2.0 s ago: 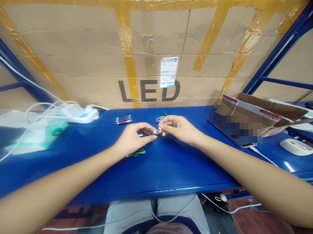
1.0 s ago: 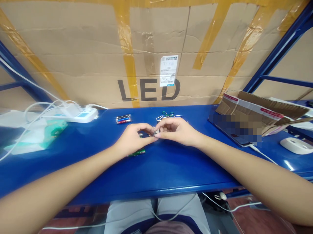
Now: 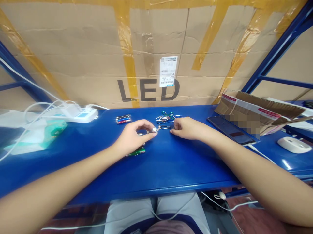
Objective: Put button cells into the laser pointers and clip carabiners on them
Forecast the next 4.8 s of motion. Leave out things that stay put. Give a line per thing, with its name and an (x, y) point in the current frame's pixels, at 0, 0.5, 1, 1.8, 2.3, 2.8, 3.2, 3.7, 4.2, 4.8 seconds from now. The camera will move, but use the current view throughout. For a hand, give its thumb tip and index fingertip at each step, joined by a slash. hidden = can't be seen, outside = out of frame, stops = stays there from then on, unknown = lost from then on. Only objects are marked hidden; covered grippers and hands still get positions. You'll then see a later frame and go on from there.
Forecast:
silver laser pointer: (154, 130) (154, 131) (153, 143) (153, 131) (126, 123) (130, 122) hidden hidden hidden hidden
silver laser pointer: (140, 134) (140, 134) (140, 134) (140, 134) (140, 134) (140, 134) (136, 135) (136, 135) (139, 120) (146, 118)
small silver end cap: hidden (163, 121) (162, 135) (160, 130) (131, 122) hidden hidden hidden hidden hidden
left hand: (158, 134)/(155, 131) (159, 134)/(157, 130) (163, 138)/(161, 141) (155, 132)/(157, 133) (128, 123)/(128, 122) (133, 122)/(130, 123) (140, 133)/(138, 133) (138, 135)/(136, 135) (142, 119)/(140, 120) (149, 122)/(148, 119)
right hand: (171, 132)/(177, 132) (162, 122)/(168, 130) (163, 132)/(167, 139) (155, 125)/(163, 134) (162, 126)/(163, 130) (160, 134)/(156, 131) (161, 135)/(157, 134) (160, 135)/(160, 135) (165, 135)/(164, 133) (165, 133)/(163, 133)

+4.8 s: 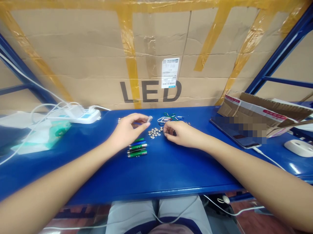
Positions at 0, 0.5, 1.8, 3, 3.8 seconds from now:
silver laser pointer: (148, 120) (156, 130) (157, 133) stops
left hand: (151, 123)/(150, 120) (159, 136)/(158, 133) (160, 137)/(160, 135) (157, 135)/(158, 132) (158, 136)/(158, 134)
right hand: (168, 135)/(165, 135) (161, 127)/(161, 128) (160, 135)/(156, 132) (165, 131)/(164, 131) (162, 135)/(159, 135)

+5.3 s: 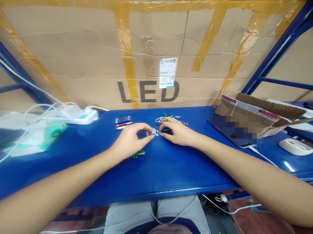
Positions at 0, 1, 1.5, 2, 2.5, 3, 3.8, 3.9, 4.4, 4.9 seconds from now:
silver laser pointer: (153, 132) (154, 133) (153, 133) (155, 135) (155, 133) (150, 127) (158, 140) (158, 142) (157, 146) (158, 141)
left hand: (153, 136)/(153, 133) (154, 137)/(153, 134) (154, 137)/(154, 135) (156, 139)/(157, 138) (156, 137)/(155, 135) (154, 131)/(152, 128) (162, 137)/(166, 141) (162, 139)/(166, 142) (162, 142)/(166, 147) (161, 139)/(168, 143)
right hand: (162, 134)/(160, 132) (163, 137)/(162, 132) (163, 135)/(161, 134) (159, 135)/(157, 135) (166, 127)/(164, 127) (171, 127)/(176, 132) (166, 131)/(169, 139) (166, 133)/(168, 140) (168, 134)/(165, 142) (168, 133)/(169, 138)

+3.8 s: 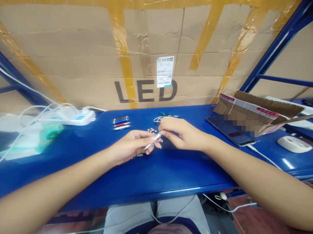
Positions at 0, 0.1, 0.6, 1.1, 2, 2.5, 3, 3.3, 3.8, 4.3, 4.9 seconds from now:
silver laser pointer: (153, 142) (152, 143) (150, 148) (150, 143) (153, 137) (136, 122) (126, 129) (125, 128) hidden hidden (116, 131)
green laser pointer: hidden hidden hidden hidden hidden (131, 142) (131, 142) (131, 142) (133, 141) (133, 136) (151, 137)
small silver end cap: (160, 134) (160, 136) (160, 139) (162, 136) (160, 133) (144, 119) (130, 128) (129, 127) hidden hidden hidden
left hand: (158, 137)/(162, 142) (158, 139)/(162, 143) (157, 143)/(162, 148) (157, 139)/(164, 144) (158, 136)/(161, 142) (138, 123)/(141, 120) (125, 129)/(126, 129) (122, 129)/(125, 127) (134, 142)/(134, 140) (132, 139)/(134, 137) (152, 141)/(153, 137)
right hand: (162, 132)/(165, 139) (162, 133)/(165, 141) (164, 135)/(161, 143) (164, 133)/(165, 139) (161, 129)/(168, 136) (157, 123)/(158, 124) (157, 137)/(151, 128) (157, 135)/(151, 131) (159, 135)/(156, 134) (160, 136)/(158, 132) (163, 134)/(162, 135)

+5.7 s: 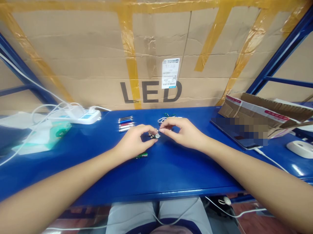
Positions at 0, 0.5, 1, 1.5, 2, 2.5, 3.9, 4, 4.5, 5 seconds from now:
right hand: (162, 130)/(161, 132) (161, 130)/(159, 128) (159, 140)/(154, 137) (159, 141)/(154, 138) (161, 135)/(159, 133) (165, 128)/(161, 127) (164, 135)/(164, 134) (166, 136)/(164, 133) (170, 134)/(168, 136) (167, 131)/(164, 130)

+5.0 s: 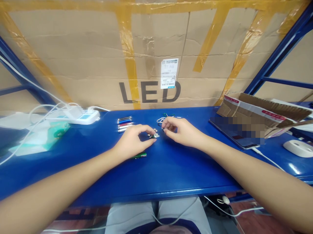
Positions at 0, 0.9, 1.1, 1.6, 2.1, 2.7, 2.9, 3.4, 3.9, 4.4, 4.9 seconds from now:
green laser pointer: (155, 135) (154, 135) (155, 135) (155, 136) (155, 136) (153, 131) (153, 132) (154, 133) (154, 136) (155, 137) (150, 129)
left hand: (155, 139)/(155, 136) (155, 139)/(156, 136) (155, 139)/(156, 136) (158, 139)/(157, 136) (158, 139)/(157, 136) (153, 136)/(153, 132) (154, 136)/(154, 133) (154, 137)/(154, 134) (154, 139)/(155, 136) (156, 141)/(157, 138) (155, 134)/(152, 130)
right hand: (166, 131)/(163, 130) (160, 131)/(157, 130) (160, 130)/(156, 128) (158, 138)/(153, 135) (158, 138)/(154, 131) (163, 136)/(159, 134) (162, 136)/(158, 136) (163, 136)/(160, 137) (158, 135)/(160, 135) (158, 135)/(160, 136) (162, 138)/(158, 136)

